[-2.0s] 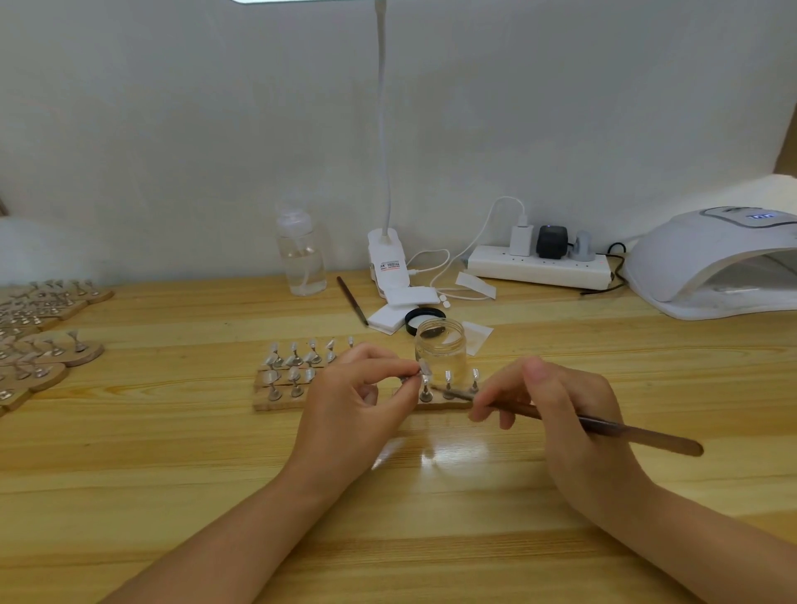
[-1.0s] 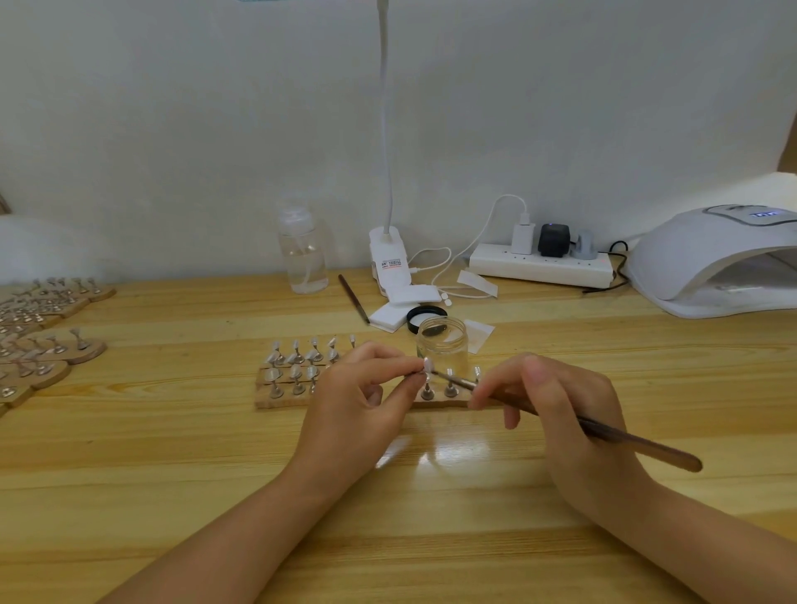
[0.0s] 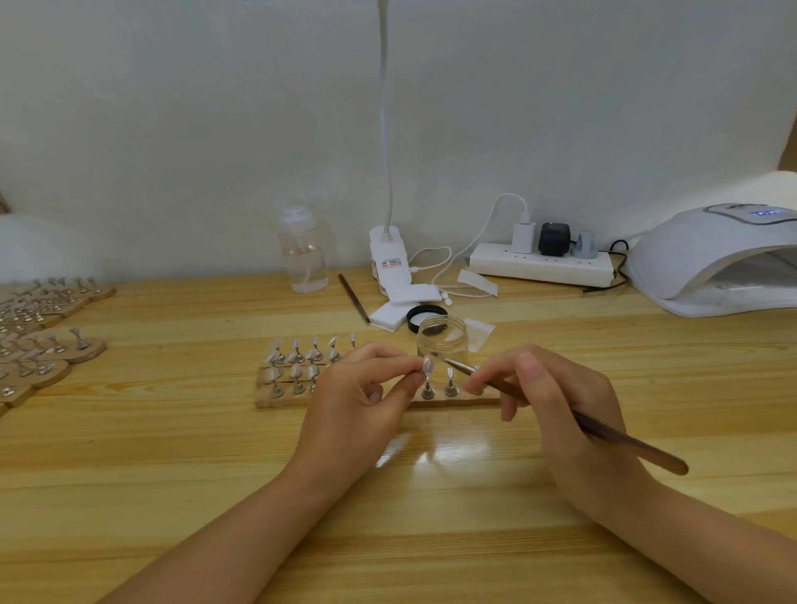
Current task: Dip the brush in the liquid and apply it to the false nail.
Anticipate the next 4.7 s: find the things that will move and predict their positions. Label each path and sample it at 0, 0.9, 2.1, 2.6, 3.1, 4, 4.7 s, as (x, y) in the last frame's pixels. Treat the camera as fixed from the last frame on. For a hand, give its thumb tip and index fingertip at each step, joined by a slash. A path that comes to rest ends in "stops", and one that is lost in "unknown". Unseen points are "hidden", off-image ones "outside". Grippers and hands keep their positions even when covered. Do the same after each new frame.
right hand: (521, 354)/(469, 384) (519, 362)/(468, 404) (510, 358)/(462, 391) (531, 357)/(475, 402) (520, 351)/(467, 383) (514, 354)/(466, 384) (516, 356)/(466, 394)

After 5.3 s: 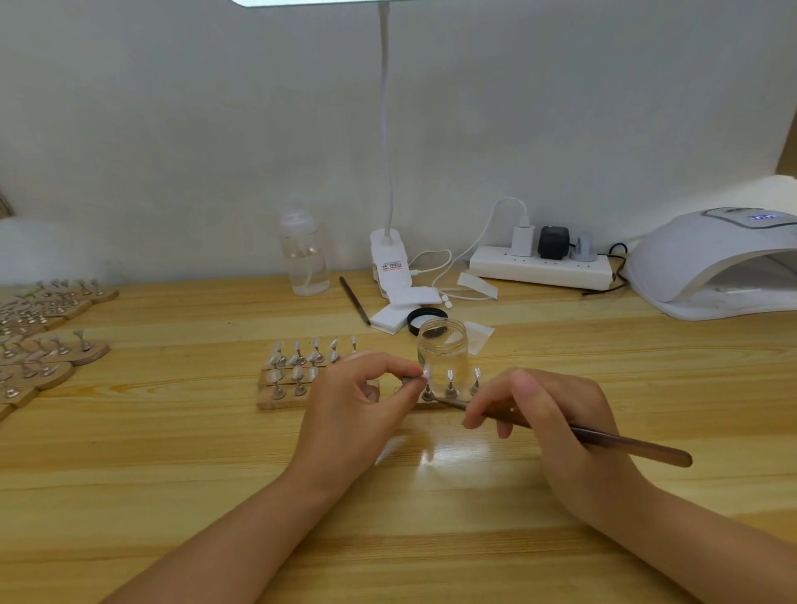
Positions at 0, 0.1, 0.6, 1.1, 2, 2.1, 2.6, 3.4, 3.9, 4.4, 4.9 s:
brown-handled nail brush: (564, 430) (562, 417) (558, 416) (559, 423) (558, 419) (567, 426) (564, 418) (555, 414) (568, 426) (553, 415) (566, 428)
right hand: (512, 368)/(465, 412) (518, 359)/(469, 394) (520, 358)/(468, 387) (516, 361)/(463, 402) (518, 362)/(466, 394) (527, 364)/(472, 407) (527, 359)/(470, 393) (522, 357)/(466, 391) (527, 363)/(472, 406) (518, 359)/(466, 393) (521, 364)/(468, 405)

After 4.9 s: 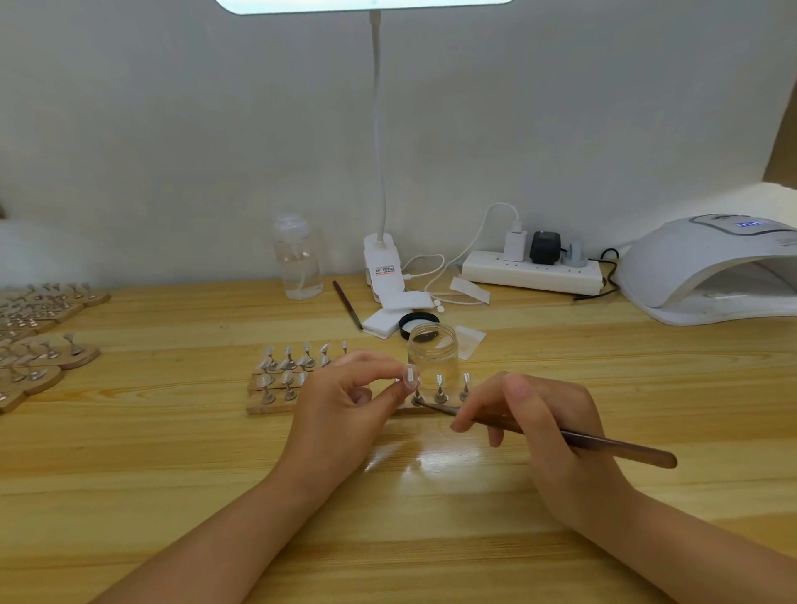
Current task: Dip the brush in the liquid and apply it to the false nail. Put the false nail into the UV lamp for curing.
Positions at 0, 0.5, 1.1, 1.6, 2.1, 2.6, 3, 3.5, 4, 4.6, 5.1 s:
brown-handled nail brush: (549, 433) (546, 428) (549, 435) (543, 410) (499, 403) (545, 364) (541, 376) (563, 357) (458, 389) stops
false nail on metal stand: (410, 377) (409, 376) (411, 377) (412, 374) (436, 392) (489, 364) (492, 385) (492, 379) (490, 346) (503, 352) (655, 316)
wooden nail holder strip: (440, 406) (440, 406) (440, 406) (440, 406) (440, 406) (440, 406) (440, 406) (447, 397) (445, 369) (455, 372) (601, 326)
left hand: (417, 382)/(427, 373) (415, 376)/(426, 367) (416, 382)/(429, 376) (419, 383)/(430, 373) (440, 410)/(450, 384) (423, 392)/(413, 352) (427, 407)/(408, 347) (424, 403)/(411, 359) (419, 389)/(394, 345) (426, 390)/(401, 339) (575, 327)/(560, 281)
right hand: (506, 370)/(454, 411) (504, 370)/(452, 406) (496, 374)/(452, 417) (498, 358)/(460, 366) (427, 413)/(437, 367) (477, 370)/(494, 339) (481, 383)/(495, 358) (528, 323)/(507, 303) (504, 375)/(481, 366) (509, 361)/(495, 340) (652, 334)/(623, 338)

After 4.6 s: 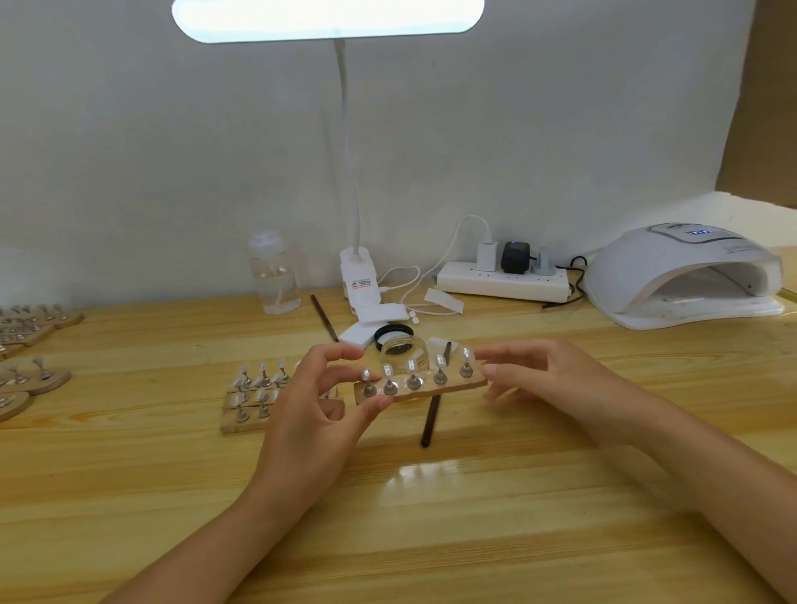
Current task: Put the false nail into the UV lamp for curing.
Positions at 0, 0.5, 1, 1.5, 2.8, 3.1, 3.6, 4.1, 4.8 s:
false nail on metal stand: (466, 364) (605, 325) (751, 308) (768, 302) hidden hidden hidden hidden hidden
wooden nail holder strip: (420, 385) (554, 337) (702, 308) (728, 304) (684, 286) stops
left hand: (393, 403)/(368, 355) (532, 338)/(514, 295) (649, 295)/(620, 260) (621, 328)/(629, 277) (620, 335)/(632, 279) (618, 328)/(630, 279) unknown
right hand: (473, 372)/(460, 352) (605, 342)/(581, 346) (751, 315)/(746, 311) (773, 308)/(768, 303) (698, 215)/(665, 220) (703, 220)/(668, 221) (675, 178)/(650, 179) (599, 149)/(558, 173) (328, 411)/(335, 385)

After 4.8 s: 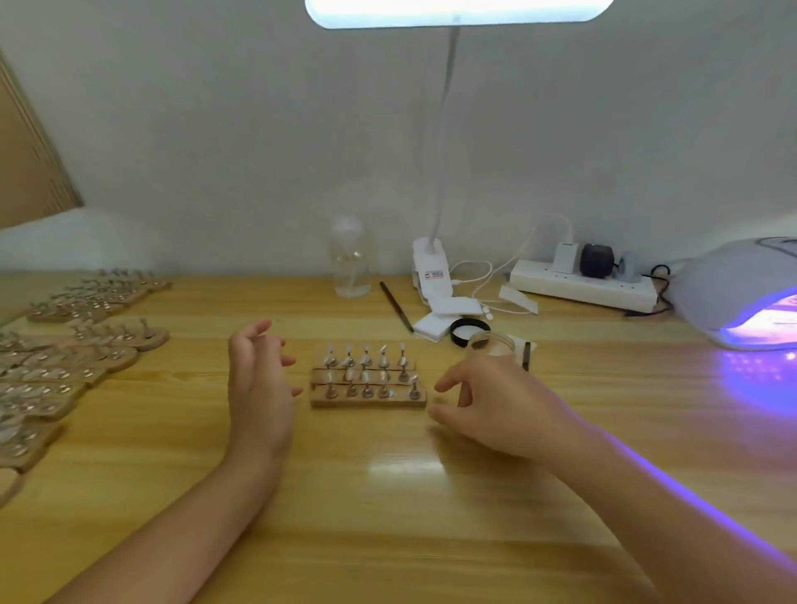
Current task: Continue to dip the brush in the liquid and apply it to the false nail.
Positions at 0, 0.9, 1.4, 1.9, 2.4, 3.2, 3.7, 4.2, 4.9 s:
brown-handled nail brush: (526, 366) (526, 366) (552, 399) (580, 417) (686, 249) (541, 299) (559, 294) (602, 300) (637, 434)
wooden nail holder strip: (369, 397) (430, 432) (468, 438) (500, 419) stops
false nail on metal stand: (330, 386) (386, 420) (427, 420) (460, 407) stops
left hand: (263, 329)/(272, 313) (383, 399)/(376, 352) (453, 439)/(457, 371) (487, 424)/(488, 371) (474, 416)/(473, 406) (473, 415)/(476, 408) (474, 415)/(477, 408) (478, 421)/(478, 405) (473, 413)/(485, 411)
right hand: (420, 398)/(421, 373) (478, 423)/(478, 417) (519, 367)/(535, 364) (539, 385)/(542, 368) (640, 276)/(625, 253) (480, 267)/(506, 319) (507, 261)/(514, 307) (547, 265)/(547, 313) (553, 370)/(530, 407)

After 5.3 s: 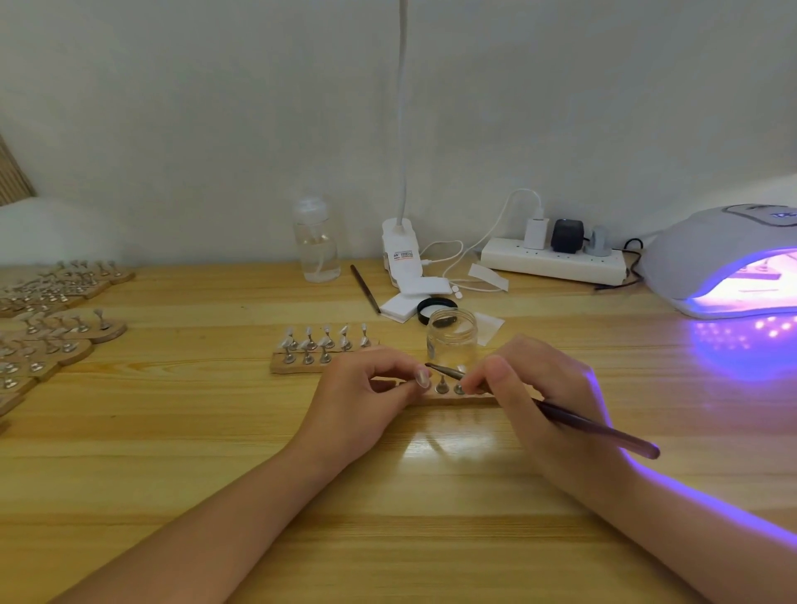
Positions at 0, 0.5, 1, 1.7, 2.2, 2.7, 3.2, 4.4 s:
left hand: (429, 383)/(435, 385) (427, 381)/(437, 379) (430, 381)/(437, 374) (427, 378)/(432, 368) (427, 379)/(432, 366) (429, 379)/(434, 368) (430, 381)/(437, 371) (429, 381)/(439, 374)
right hand: (486, 352)/(461, 383) (499, 351)/(463, 400) (507, 351)/(471, 399) (480, 356)/(457, 399) (492, 346)/(456, 384) (484, 355)/(453, 399) (479, 354)/(452, 399) (493, 351)/(465, 400)

